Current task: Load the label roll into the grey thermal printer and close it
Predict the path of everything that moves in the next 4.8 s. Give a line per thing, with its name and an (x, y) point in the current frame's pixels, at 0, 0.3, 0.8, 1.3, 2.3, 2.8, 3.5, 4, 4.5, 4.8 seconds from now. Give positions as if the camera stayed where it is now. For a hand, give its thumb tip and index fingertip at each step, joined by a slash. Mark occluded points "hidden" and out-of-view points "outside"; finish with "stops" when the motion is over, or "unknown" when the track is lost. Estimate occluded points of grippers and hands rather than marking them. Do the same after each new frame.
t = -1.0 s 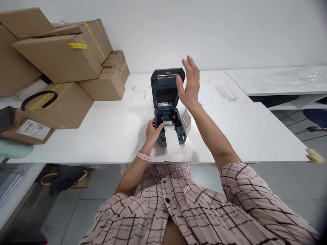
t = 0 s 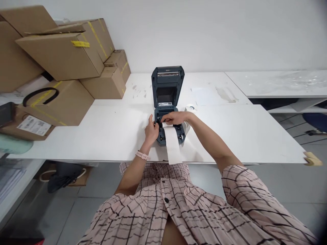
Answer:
grey thermal label printer: (168, 111) (167, 110) (168, 110) (168, 110) (168, 107) (168, 109) (168, 109) (168, 110) (168, 111) (170, 122)
small narrow label roll: (168, 124) (177, 124) (209, 120) stops
large wide white label roll: (190, 110) (190, 110) (190, 110) (190, 110) (167, 117) (166, 119) stops
left hand: (156, 123)/(152, 114) (157, 123)/(152, 114) (156, 123)/(152, 115) (156, 123)/(153, 115) (156, 124)/(154, 115) (156, 123)/(154, 115) (157, 122)/(154, 116) (166, 130)/(155, 122) (168, 138)/(155, 127) (153, 131)/(148, 125)
right hand: (167, 123)/(161, 123) (181, 128)/(169, 120) (206, 125)/(209, 119) (195, 115)/(194, 102) (165, 124)/(161, 114) (165, 129)/(161, 121) (164, 145)/(163, 133) (173, 129)/(168, 120) (189, 68)/(175, 72) (181, 121)/(176, 118)

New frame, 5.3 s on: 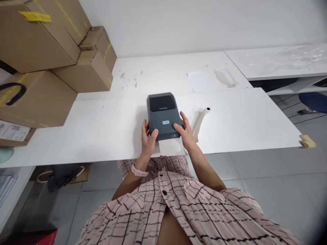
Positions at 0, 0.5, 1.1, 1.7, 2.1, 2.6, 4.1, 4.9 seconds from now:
grey thermal label printer: (164, 116) (164, 116) (163, 116) (164, 117) (164, 117) (165, 113) (161, 101) (160, 100)
large wide white label roll: (161, 113) (161, 113) (161, 113) (161, 113) (161, 113) (161, 113) (197, 97) (188, 104)
left hand: (155, 127)/(145, 118) (168, 145)/(167, 149) (157, 141)/(157, 148) (151, 133)/(147, 122) (148, 135)/(147, 124) (143, 118)/(144, 105) (150, 118)/(151, 114) (150, 118)/(150, 111)
right hand: (174, 123)/(181, 110) (175, 122)/(179, 110) (165, 129)/(161, 118) (184, 131)/(185, 118) (181, 133)/(182, 121) (187, 114)/(186, 96) (194, 108)/(192, 75) (204, 113)/(200, 107)

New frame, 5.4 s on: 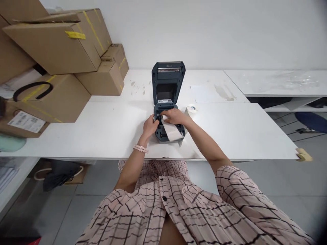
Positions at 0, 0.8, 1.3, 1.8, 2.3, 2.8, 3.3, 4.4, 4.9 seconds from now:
grey thermal label printer: (168, 107) (167, 107) (167, 107) (167, 107) (168, 108) (169, 119) (169, 119) (170, 119) (169, 111)
right hand: (165, 120)/(160, 114) (170, 138)/(165, 133) (171, 139)/(166, 133) (173, 140)/(167, 134) (189, 59)/(177, 59) (179, 126)/(172, 119) (179, 126)/(171, 119) (180, 132)/(184, 121) (186, 105)/(194, 88)

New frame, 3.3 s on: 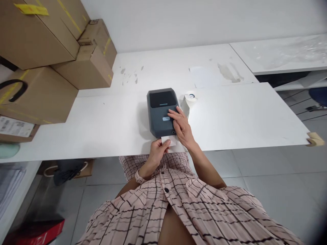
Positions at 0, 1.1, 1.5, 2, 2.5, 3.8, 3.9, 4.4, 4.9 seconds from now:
grey thermal label printer: (163, 113) (165, 113) (164, 104) (162, 98) (162, 97) (163, 97) (163, 98) (162, 97) (162, 95)
small narrow label roll: (162, 112) (162, 112) (162, 112) (162, 112) (162, 112) (204, 110) stops
large wide white label roll: (190, 100) (190, 100) (190, 100) (190, 100) (190, 100) (191, 99) (191, 99) (183, 89) (163, 108)
right hand: (175, 121)/(166, 113) (177, 128)/(181, 115) (182, 97)/(191, 73) (170, 77)/(170, 63) (161, 114)/(158, 114) (195, 106)/(192, 93) (192, 106)/(188, 95) (182, 100)/(177, 88) (161, 117)/(157, 106)

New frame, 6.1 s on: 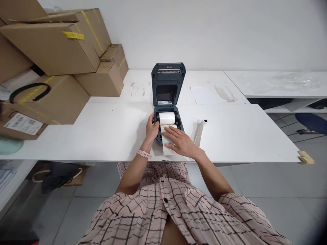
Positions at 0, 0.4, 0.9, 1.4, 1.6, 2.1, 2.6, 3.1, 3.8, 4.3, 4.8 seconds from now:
grey thermal label printer: (167, 108) (167, 108) (168, 108) (170, 122) (170, 121) (169, 122) (169, 123) (170, 122) (170, 122) (172, 120) (168, 109)
left hand: (158, 122)/(155, 112) (160, 125)/(155, 119) (163, 132)/(155, 124) (149, 127)/(144, 121) (160, 126)/(150, 120) (162, 132)/(152, 122) (175, 146)/(169, 155) (159, 144)/(160, 150) (155, 136)/(152, 126) (150, 126)/(153, 116) (158, 123)/(156, 115)
right hand: (165, 145)/(161, 134) (165, 147)/(161, 134) (187, 64)/(179, 59) (184, 118)/(179, 115) (179, 125)/(185, 112) (178, 128)/(183, 117) (179, 128)/(182, 118) (172, 133)/(171, 120) (184, 135)/(187, 124) (195, 124)/(191, 112) (175, 83)/(185, 63)

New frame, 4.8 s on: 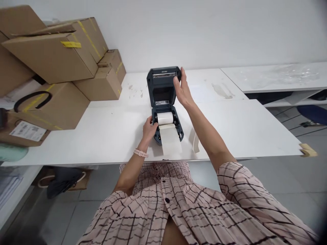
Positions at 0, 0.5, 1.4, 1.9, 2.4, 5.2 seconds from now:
small narrow label roll: (203, 120) (203, 120) (203, 120) (203, 121) (163, 119) (165, 123)
large wide white label roll: (165, 118) (164, 118) (187, 108) stops
left hand: (156, 123)/(154, 116) (155, 124)/(155, 123) (155, 123)/(156, 123) (154, 123)/(156, 122) (155, 124)/(156, 122) (161, 129)/(155, 124)
right hand: (169, 83)/(178, 64) (166, 125)/(154, 110) (186, 114)/(183, 101) (203, 124)/(200, 118) (165, 121)/(159, 118) (182, 112)/(178, 101)

